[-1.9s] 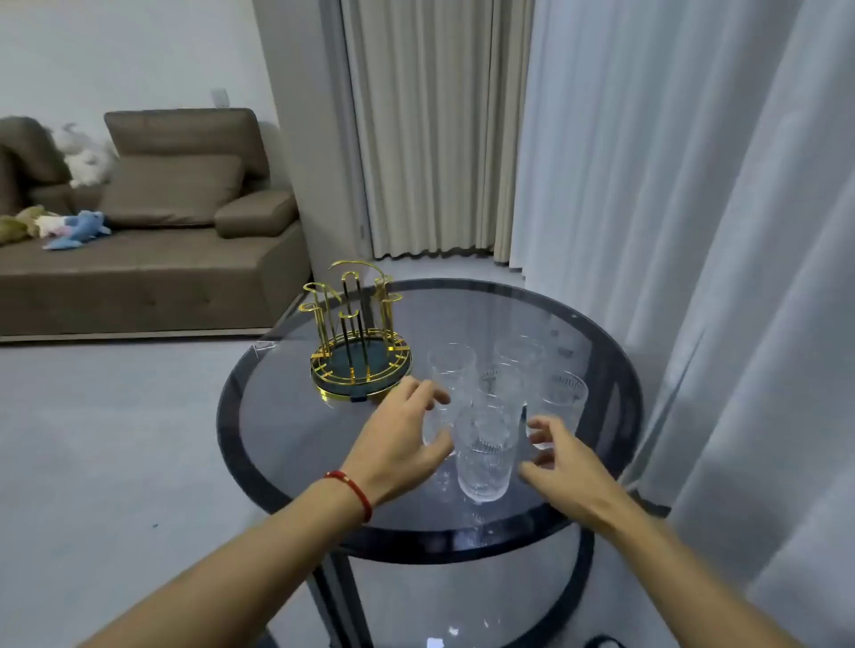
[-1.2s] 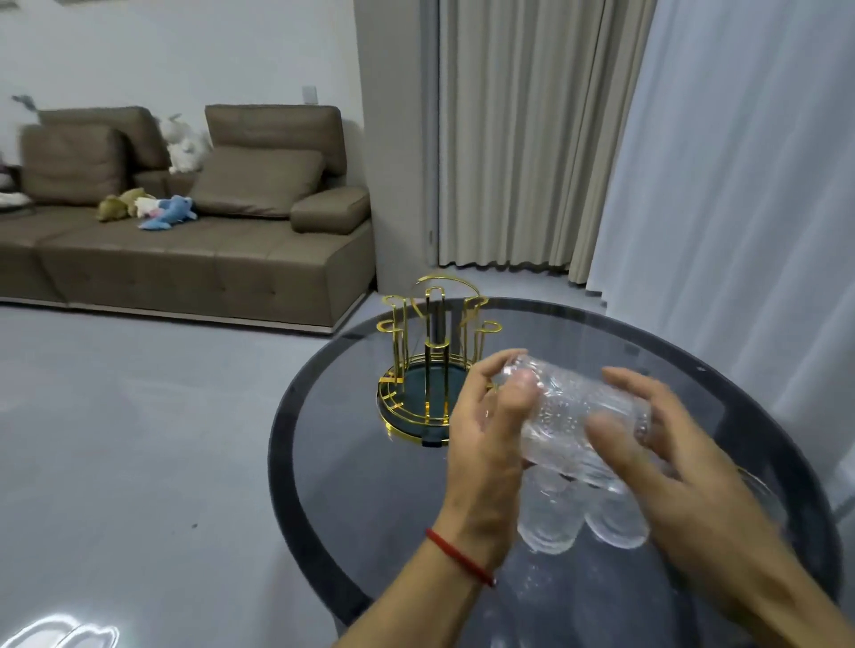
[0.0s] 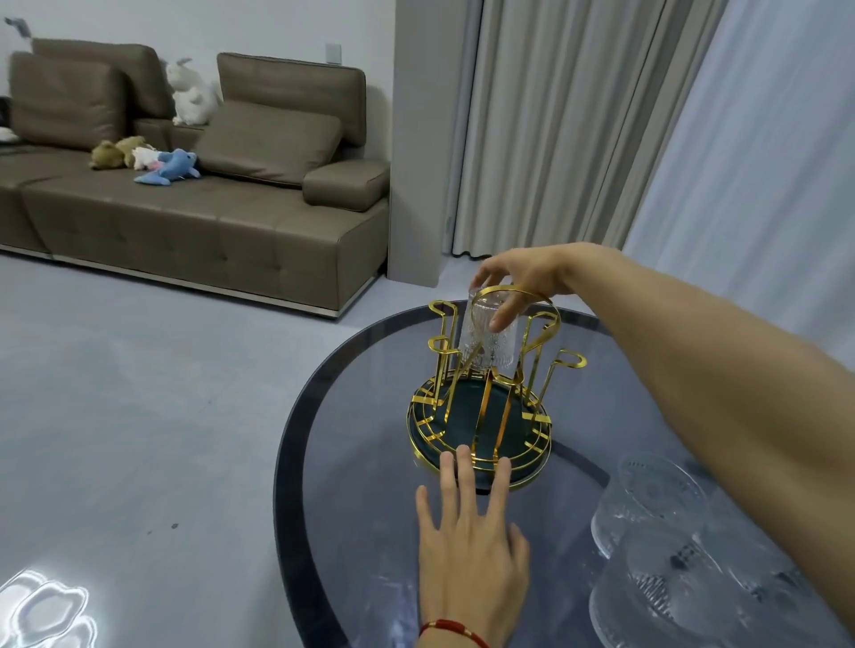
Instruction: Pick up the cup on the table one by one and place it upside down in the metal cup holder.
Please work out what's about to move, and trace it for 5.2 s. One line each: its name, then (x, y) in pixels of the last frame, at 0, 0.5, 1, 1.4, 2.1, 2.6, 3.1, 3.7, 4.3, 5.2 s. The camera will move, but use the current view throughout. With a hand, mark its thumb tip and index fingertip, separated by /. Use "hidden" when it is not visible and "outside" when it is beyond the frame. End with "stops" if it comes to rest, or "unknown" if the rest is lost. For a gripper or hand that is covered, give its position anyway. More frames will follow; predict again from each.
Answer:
clear ribbed glass cup: (655, 591) (655, 591) (655, 591) (656, 608) (700, 434) (470, 232) (440, 319) (434, 337) (442, 339) (442, 339)
left hand: (517, 519)/(505, 452) (510, 520)/(502, 453) (672, 593)/(654, 507) (732, 646)/(658, 494) (537, 480)/(528, 465) (528, 523)/(503, 451) (528, 522)/(503, 453) (527, 526)/(500, 453) (630, 565)/(623, 499) outside/(851, 568)
right hand: (493, 328)/(471, 290) (495, 290)/(486, 267) (713, 486)/(692, 472) (747, 595)/(729, 560) (761, 428)/(759, 389) (467, 201)/(503, 171) (415, 306)/(428, 264) (440, 327)/(431, 279) (813, 636)/(826, 554) outside

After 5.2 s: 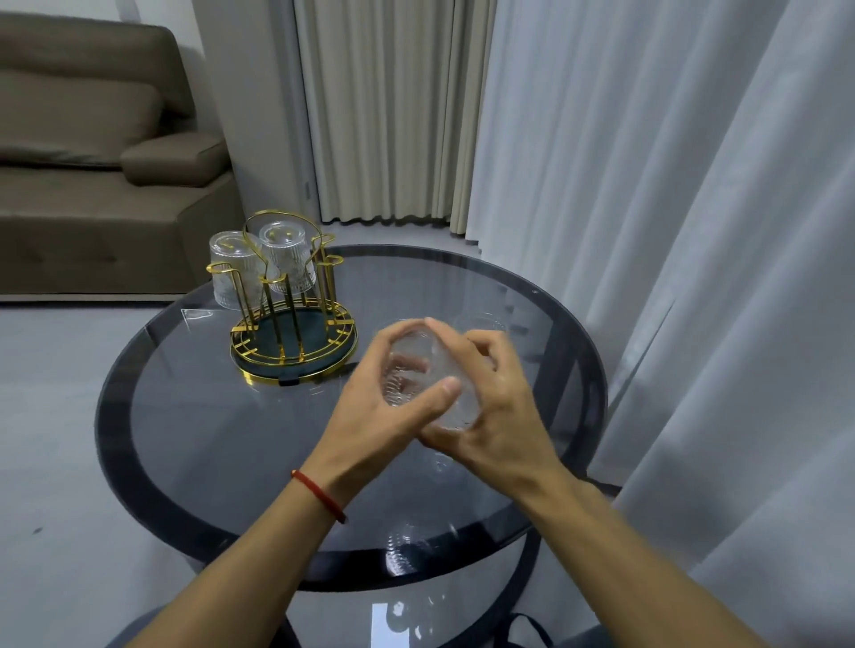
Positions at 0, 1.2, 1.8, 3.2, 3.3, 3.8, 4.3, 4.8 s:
clear ribbed glass cup: (430, 382) (337, 216) (327, 264) (317, 262) stops
clear ribbed glass cup: (395, 359) (395, 359) (395, 359) (339, 347) (330, 348) (321, 345) (228, 231) (221, 282)
left hand: (456, 383)/(428, 322) (325, 388)/(303, 347) (324, 390)/(306, 347) (358, 352)/(332, 317) (355, 352)/(315, 317) (280, 329)/(309, 332) (314, 389)/(292, 350) (310, 395)/(290, 353)
right hand: (406, 418)/(434, 317) (326, 202)/(362, 168) (328, 263)/(323, 222) (349, 369)/(346, 290) (336, 386)/(328, 294) (338, 318)/(343, 311) (217, 212)/(253, 169) (190, 265)/(225, 232)

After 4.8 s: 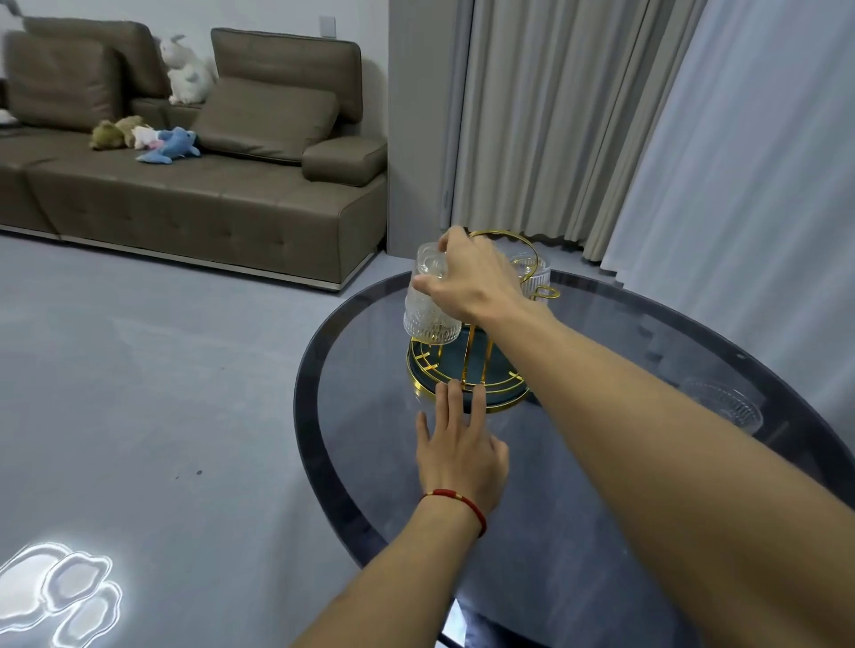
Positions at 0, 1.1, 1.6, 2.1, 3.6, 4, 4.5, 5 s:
clear ribbed glass cup: (696, 476) (696, 476) (678, 473) (616, 441) (533, 321) (530, 322) (541, 326) (541, 326)
clear ribbed glass cup: (721, 409) (721, 409) (721, 409) (721, 409) (721, 409) (721, 409) (721, 409) (695, 429)
left hand: (492, 430)/(476, 379) (555, 447)/(566, 414) (661, 468)/(613, 407) (597, 415)/(569, 390) (515, 440)/(491, 381) (516, 440)/(493, 380) (593, 454)/(589, 411) (632, 451)/(618, 407)
right hand: (413, 276)/(445, 245) (692, 426)/(711, 384) (639, 471)/(693, 438) (649, 432)/(632, 405) (505, 307)/(546, 261) (505, 322)/(549, 261) (690, 448)/(714, 433) (660, 440)/(715, 418)

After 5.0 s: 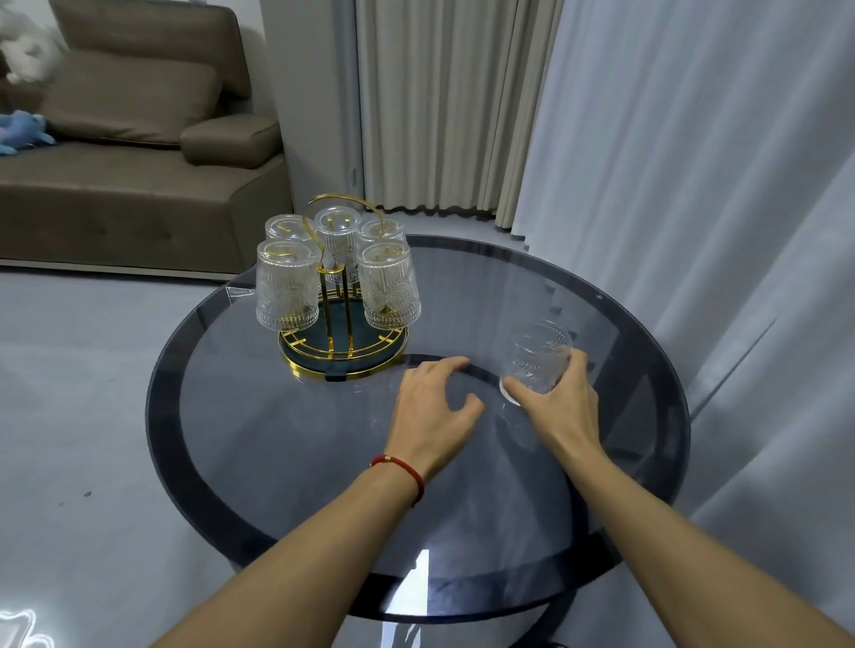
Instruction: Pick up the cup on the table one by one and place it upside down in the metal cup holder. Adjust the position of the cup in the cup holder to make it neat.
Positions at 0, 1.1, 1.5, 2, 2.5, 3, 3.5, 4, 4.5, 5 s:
clear ribbed glass cup: (536, 363) (403, 279) (325, 255) (327, 297) stops
left hand: (474, 391)/(464, 353) (375, 398)/(361, 351) (382, 394)/(355, 344) (380, 396)/(355, 349) (374, 397)/(355, 351) (371, 395)/(351, 352) stops
right hand: (505, 378)/(553, 351) (398, 269)/(432, 217) (301, 242)/(327, 190) (302, 283)/(322, 242) (384, 258)/(388, 235) (361, 276)/(379, 244) (379, 278)/(389, 254) (398, 280)/(391, 249) (407, 280)/(396, 260) (387, 210)/(381, 208)

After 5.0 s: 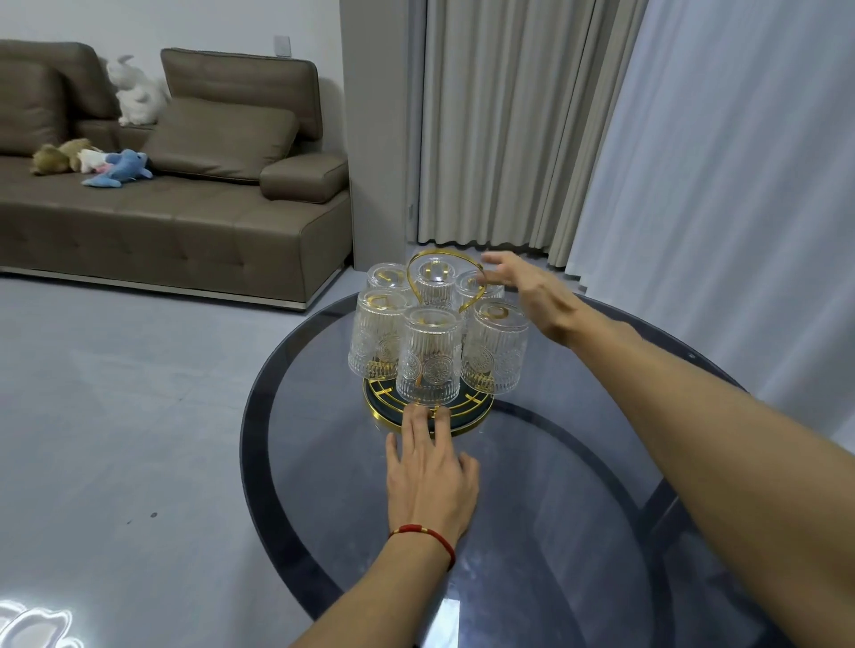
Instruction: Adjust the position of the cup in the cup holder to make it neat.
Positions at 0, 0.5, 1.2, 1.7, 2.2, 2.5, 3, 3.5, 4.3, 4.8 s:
right hand: (498, 267)/(481, 260) (508, 263)/(483, 278) (505, 262)/(482, 277) (443, 222)/(431, 271) (426, 209)/(431, 273) (427, 212)/(433, 266) (426, 214)/(433, 260) (419, 214)/(430, 259) (392, 220)/(407, 284) (392, 220)/(400, 277)

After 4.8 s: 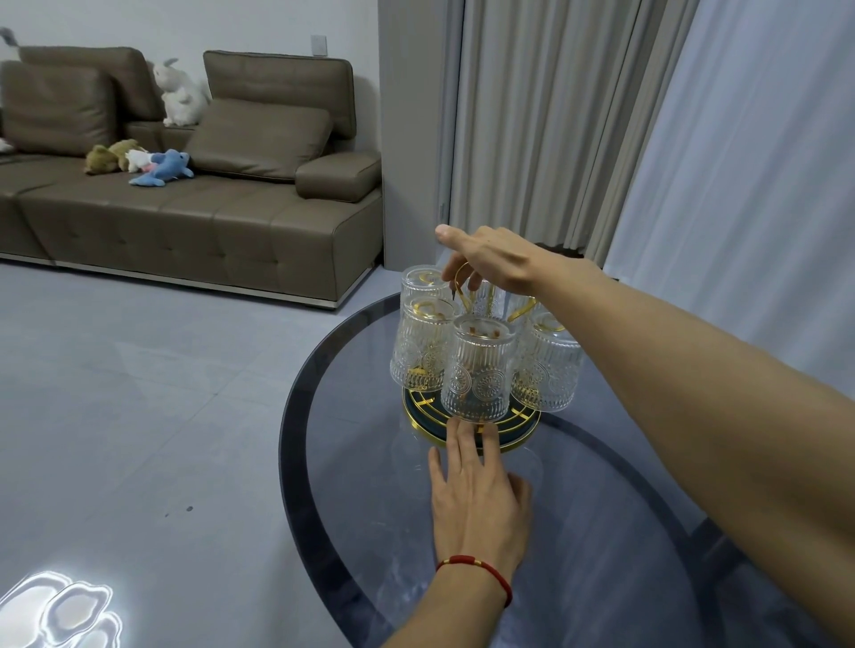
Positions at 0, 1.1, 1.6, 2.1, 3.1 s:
clear ribbed glass cup: (478, 367) (478, 367) (478, 367) (467, 390) (477, 374)
right hand: (442, 223)/(445, 283) (445, 260)/(458, 270) (404, 309)/(447, 312) (386, 319)/(442, 327) (462, 371)/(476, 313)

